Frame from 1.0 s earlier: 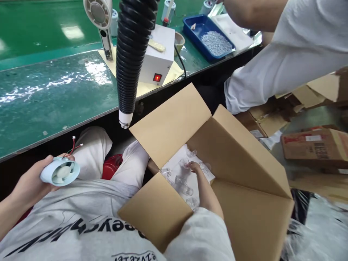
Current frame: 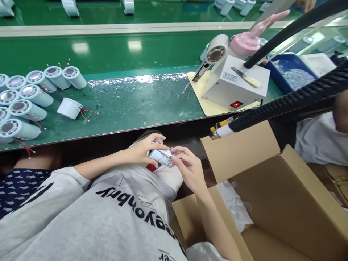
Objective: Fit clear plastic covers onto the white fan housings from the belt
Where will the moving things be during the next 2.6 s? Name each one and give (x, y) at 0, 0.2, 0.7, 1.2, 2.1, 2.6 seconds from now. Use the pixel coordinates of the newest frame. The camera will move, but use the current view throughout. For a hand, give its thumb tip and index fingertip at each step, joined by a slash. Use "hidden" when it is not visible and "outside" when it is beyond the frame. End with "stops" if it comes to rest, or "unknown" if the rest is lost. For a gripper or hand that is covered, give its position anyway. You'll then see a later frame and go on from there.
white fan housing with wires: (160, 156) (161, 158) (163, 163) (163, 166) (197, 141) (180, 159)
clear plastic cover: (171, 157) (170, 159) (172, 166) (170, 168) (197, 146) (184, 164)
left hand: (162, 170)/(168, 152) (160, 172)/(171, 151) (159, 179)/(175, 155) (155, 181)/(173, 158) (197, 146)/(206, 135) (171, 171)/(190, 151)
right hand: (171, 155)/(170, 164) (173, 158)/(172, 164) (166, 176)/(171, 160) (170, 175)/(171, 161) (203, 150)/(203, 146) (188, 168)/(189, 158)

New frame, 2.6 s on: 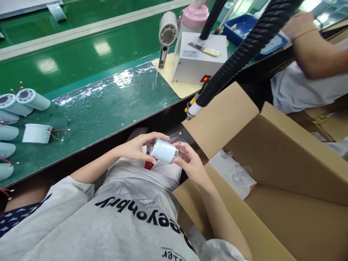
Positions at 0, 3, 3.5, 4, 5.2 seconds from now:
white fan housing with wires: (164, 151) (104, 57) stops
white fan housing with wires: (37, 133) hidden (47, 138) (115, 152) (142, 154)
clear plastic cover: (170, 154) (107, 61) stops
clear plastic cover: hidden hidden hidden (197, 162) (154, 155)
left hand: (156, 166)/(169, 141) (84, 75)/(76, 72) (62, 133)/(56, 133) (122, 139)/(127, 144) (145, 162)/(151, 141)

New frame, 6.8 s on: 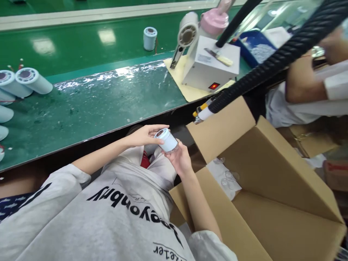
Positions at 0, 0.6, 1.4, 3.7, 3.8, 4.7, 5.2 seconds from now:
white fan housing with wires: (166, 140) (171, 133) (162, 154) (152, 45) stops
white fan housing with wires: (34, 80) (34, 80) (34, 80) (81, 98) (108, 114) (157, 152) (157, 153)
clear plastic cover: (170, 145) (173, 138) (170, 157) (152, 48) stops
clear plastic cover: hidden hidden hidden hidden (185, 157) (166, 153) (166, 155)
left hand: (166, 146)/(172, 128) (179, 139)/(183, 126) (163, 166)/(169, 144) (83, 95)/(85, 92) (110, 104)/(120, 111) (155, 162)/(164, 142) (154, 166)/(166, 141)
right hand: (177, 139)/(172, 141) (187, 133)/(179, 134) (170, 172)/(176, 151) unknown

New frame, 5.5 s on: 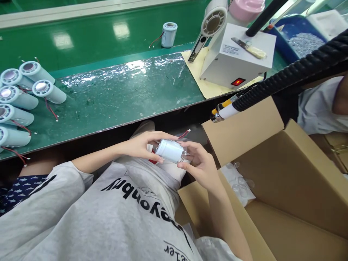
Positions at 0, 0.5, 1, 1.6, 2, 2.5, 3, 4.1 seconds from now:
white fan housing with wires: (170, 151) (170, 152) (170, 153) (197, 131) (198, 126) (197, 126) (198, 124) (202, 122)
clear plastic cover: (178, 154) (177, 154) (177, 155) (198, 137) (198, 132) (197, 132) (197, 130) (201, 128)
left hand: (164, 164)/(180, 141) (163, 164)/(180, 144) (162, 165)/(179, 144) (203, 134)/(208, 121) (206, 127)/(209, 118) (205, 130)/(208, 116) (209, 126)/(211, 117) (214, 126)/(216, 118)
right hand: (175, 162)/(179, 146) (182, 153)/(179, 146) (185, 145)/(175, 149) (208, 132)/(194, 131) (206, 128)/(194, 125) (205, 129)/(195, 125) (207, 126)/(193, 123) (209, 125)/(197, 122)

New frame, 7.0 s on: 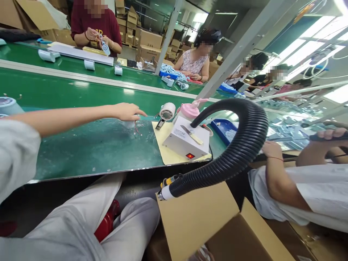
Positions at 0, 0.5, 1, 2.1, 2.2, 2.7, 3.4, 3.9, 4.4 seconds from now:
white fan housing with wires: (128, 121) (153, 110) (153, 101) hidden hidden hidden hidden hidden hidden
white fan housing with wires: hidden hidden (112, 117) (82, 217) (82, 216) (94, 219) (91, 228) (91, 233) (91, 233)
clear plastic cover: (128, 124) (152, 111) (152, 103) hidden hidden hidden hidden hidden hidden
clear plastic cover: hidden hidden hidden (110, 217) (115, 217) (107, 225) (100, 235) (99, 239) (98, 238)
left hand: (140, 120)/(144, 120) (162, 113)/(165, 108) (119, 107)/(121, 122) (94, 211)/(97, 213) (94, 212)/(97, 214) (85, 240)/(108, 210) (66, 258)/(107, 213) outside/(104, 220) outside/(103, 220)

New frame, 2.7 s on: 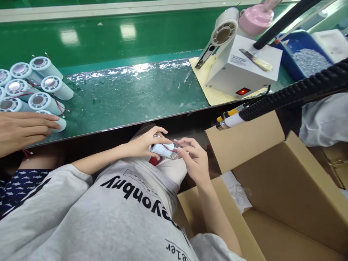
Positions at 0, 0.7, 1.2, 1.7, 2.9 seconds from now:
white fan housing with wires: (163, 150) (166, 153) (167, 156) stops
clear plastic cover: (175, 152) (174, 156) (174, 158) stops
left hand: (163, 160)/(171, 144) (161, 166)/(176, 143) (161, 168)/(178, 146) (160, 168)/(177, 146) (162, 168)/(176, 144)
right hand: (176, 147)/(175, 158) (170, 164)/(172, 150) (174, 162)/(175, 150) (180, 151)/(173, 150) (169, 169)/(170, 151)

